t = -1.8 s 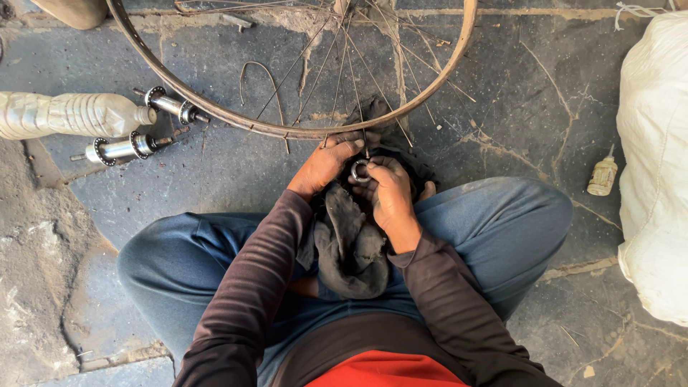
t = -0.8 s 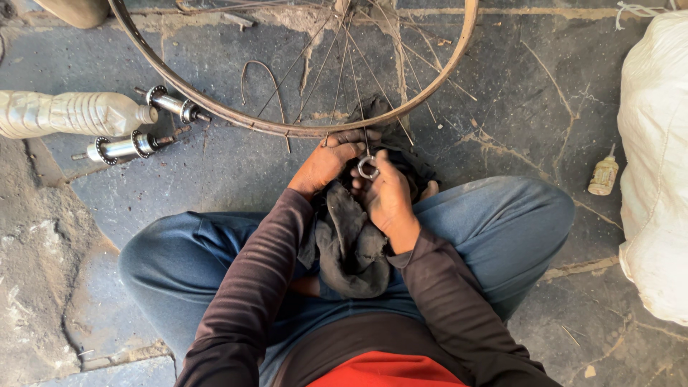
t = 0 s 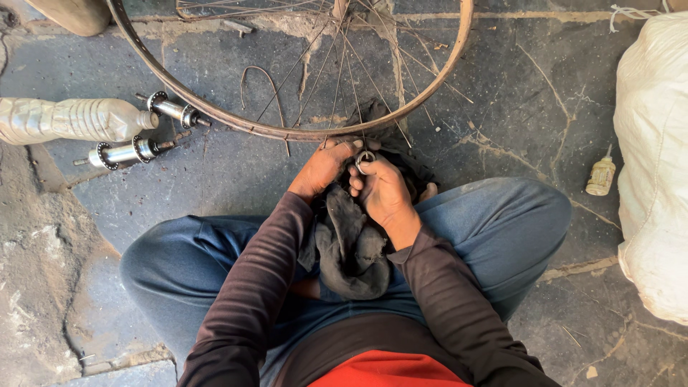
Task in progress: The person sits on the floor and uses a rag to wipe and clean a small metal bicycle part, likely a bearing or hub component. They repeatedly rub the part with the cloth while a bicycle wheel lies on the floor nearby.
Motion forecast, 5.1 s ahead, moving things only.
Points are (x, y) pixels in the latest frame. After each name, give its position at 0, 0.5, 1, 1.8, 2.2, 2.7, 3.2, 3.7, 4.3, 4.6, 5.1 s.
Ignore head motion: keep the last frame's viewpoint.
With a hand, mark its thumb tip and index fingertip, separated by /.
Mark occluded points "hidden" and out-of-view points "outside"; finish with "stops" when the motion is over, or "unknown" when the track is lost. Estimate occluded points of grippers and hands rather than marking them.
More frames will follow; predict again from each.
ring-shaped metal spoke wrench: (364, 161) (358, 172) (365, 160) (368, 165) (368, 169) (376, 168) (382, 160) (378, 169) (390, 164) (386, 169) (413, 160)
rusty spoked bicycle wheel: (304, 39) (305, 38) (304, 40) (305, 42) (305, 39) (305, 40) (324, 10) (319, 7) (310, 17) (304, 33) (293, 31)
left hand: (358, 143)/(375, 146) (356, 144)/(373, 144) (357, 141)/(362, 156) (362, 150)/(373, 146) (364, 150)/(374, 145) (365, 155)/(372, 150) (376, 148)/(383, 147) (378, 141)/(386, 138) (372, 142)/(382, 144) (361, 154)/(379, 146) (352, 139)/(360, 142)
right hand: (367, 164)/(361, 162) (357, 174)/(353, 167) (366, 160)/(362, 161) (367, 171)/(363, 174) (368, 174)/(362, 178) (373, 173)/(376, 175) (392, 150)/(365, 164) (372, 168)/(380, 169) (390, 162)/(396, 155) (381, 164)/(388, 156) (417, 152)/(422, 146)

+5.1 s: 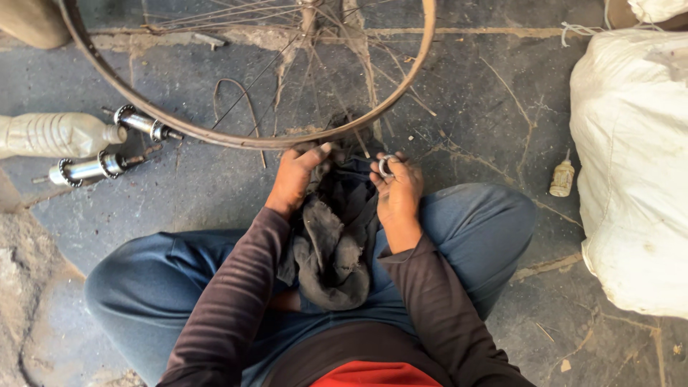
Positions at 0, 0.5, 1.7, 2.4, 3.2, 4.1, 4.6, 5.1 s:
ring-shaped metal spoke wrench: (388, 167) (375, 162) (346, 169) (335, 179) (346, 170) hidden hidden hidden
rusty spoked bicycle wheel: (263, 43) (253, 19) (277, 24) (289, 46) (308, 38) (300, 29) (306, 29) (320, 54)
left hand: (326, 148)/(335, 151) (311, 156)/(321, 161) (315, 173)/(316, 167) (272, 144)/(279, 137) (277, 144)/(278, 121) (251, 126)/(286, 129) (280, 140)/(294, 140) (282, 134)/(305, 129)
right hand: (391, 159)/(396, 153) (383, 156)/(385, 149) (356, 133)/(340, 140) (339, 151)/(323, 161) (346, 147)/(342, 160) (337, 110)/(344, 110) (338, 43)/(344, 47) (342, 38)/(353, 50)

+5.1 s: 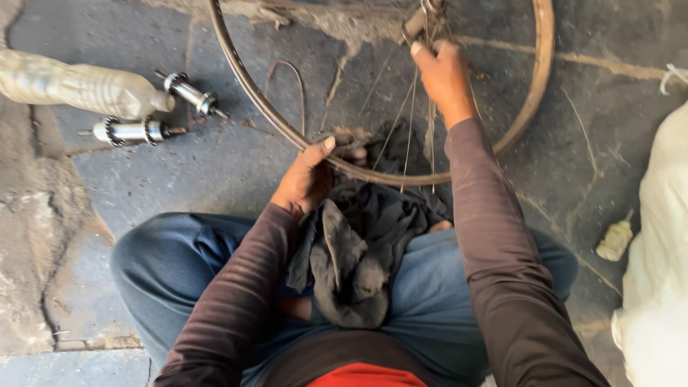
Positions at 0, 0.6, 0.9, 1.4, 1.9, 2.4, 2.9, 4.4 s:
ring-shaped metal spoke wrench: hidden (449, 183) (417, 184) (414, 184) (410, 183) (404, 177) stops
rusty spoked bicycle wheel: (387, 59) (371, 58) (369, 46) (371, 48) (373, 41) (371, 32) stops
left hand: (329, 141)/(352, 136) (290, 113)/(323, 114) (285, 110)/(319, 107) (283, 110)/(315, 108) (338, 148)/(358, 153) (365, 181)/(380, 162) (363, 178)/(381, 166) (362, 169)/(374, 160)
right hand: (415, 43)/(422, 57) (459, 180)/(455, 178) (422, 184)/(418, 176) (420, 181)/(420, 172) (414, 183)/(421, 171) (408, 175)/(405, 172) (406, 178)/(410, 167) (418, 179)/(413, 171)

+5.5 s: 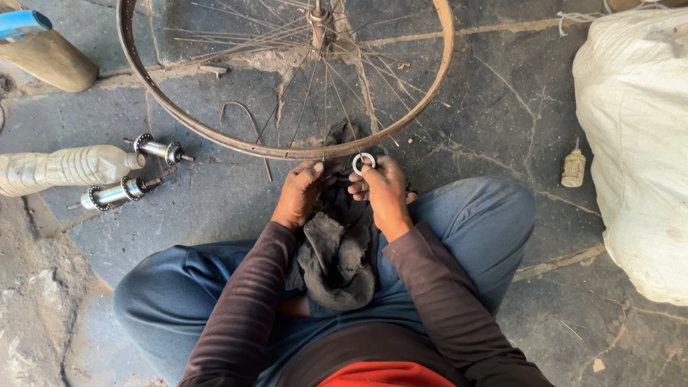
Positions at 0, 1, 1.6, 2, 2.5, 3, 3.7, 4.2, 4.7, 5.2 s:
ring-shaped metal spoke wrench: (363, 163) (362, 165) (365, 169) (364, 170) (362, 178) (344, 174) stops
rusty spoked bicycle wheel: (288, 49) (296, 39) (292, 37) (291, 40) (289, 44) (293, 48) (293, 42) (288, 33) (287, 49) (287, 50)
left hand: (318, 165)/(332, 158) (350, 157)/(360, 172) (348, 148)/(367, 146) (346, 150)/(356, 161) (335, 154)/(346, 165) (332, 158)/(339, 171) (335, 163)/(322, 162) (309, 155)/(330, 162) stops
right hand: (366, 168)/(364, 165) (373, 166)/(360, 171) (353, 170)/(362, 168) (363, 169)/(358, 161) (363, 169)/(364, 162) (342, 169)/(337, 166) (347, 163)/(342, 158) (346, 170)/(341, 160) stops

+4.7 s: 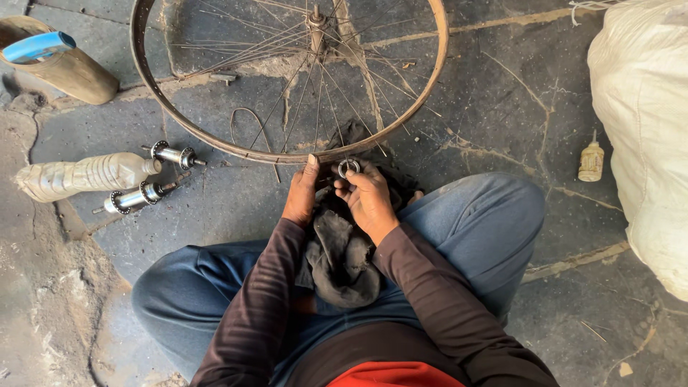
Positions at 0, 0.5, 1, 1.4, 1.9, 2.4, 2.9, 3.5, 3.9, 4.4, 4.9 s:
ring-shaped metal spoke wrench: (349, 169) (350, 171) (347, 172) (347, 172) (350, 173) (352, 175) (352, 168) (358, 161) (362, 156) (358, 158) (360, 170)
rusty spoked bicycle wheel: (290, 54) (290, 55) (290, 55) (290, 55) (292, 56) (290, 52) (288, 41) (299, 39) (302, 36) (298, 35) (283, 59)
left hand: (310, 156)/(334, 163) (310, 156)/(335, 161) (310, 156)/(333, 161) (326, 165)/(336, 164) (328, 168)/(344, 166) (346, 168)/(351, 174) (340, 160)/(345, 162) (348, 158)/(356, 151) (353, 147)/(363, 143) (349, 141)/(361, 147) (345, 151)/(364, 155)
right hand: (350, 172)/(348, 163) (351, 172)/(349, 164) (352, 174)/(350, 171) (353, 176)/(349, 174) (355, 174)/(355, 170) (360, 176)/(358, 174) (345, 173)/(354, 176) (369, 153)/(352, 168) (356, 157)/(366, 160) (364, 152)/(355, 159) (352, 175)/(357, 174)

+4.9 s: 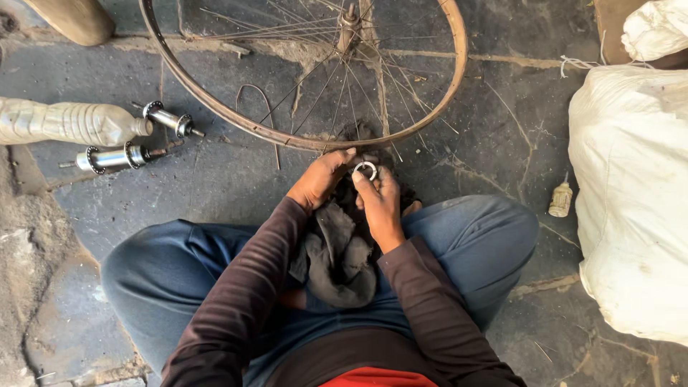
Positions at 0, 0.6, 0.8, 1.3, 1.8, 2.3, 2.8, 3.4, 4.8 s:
left hand: (354, 150)/(369, 158) (350, 164)/(363, 167) (352, 165)/(362, 165) (358, 166)/(364, 169) (359, 163)/(365, 166) (358, 163)/(361, 162) (358, 156)/(365, 170) (355, 161)/(362, 166) (355, 170)/(366, 165)
right hand: (357, 175)/(361, 176) (364, 179)/(360, 179) (366, 180)/(362, 181) (384, 171)/(352, 186) (362, 171)/(364, 177) (381, 172)/(360, 183) (370, 171)/(359, 181) (361, 178)/(371, 170) (357, 178)/(369, 174)

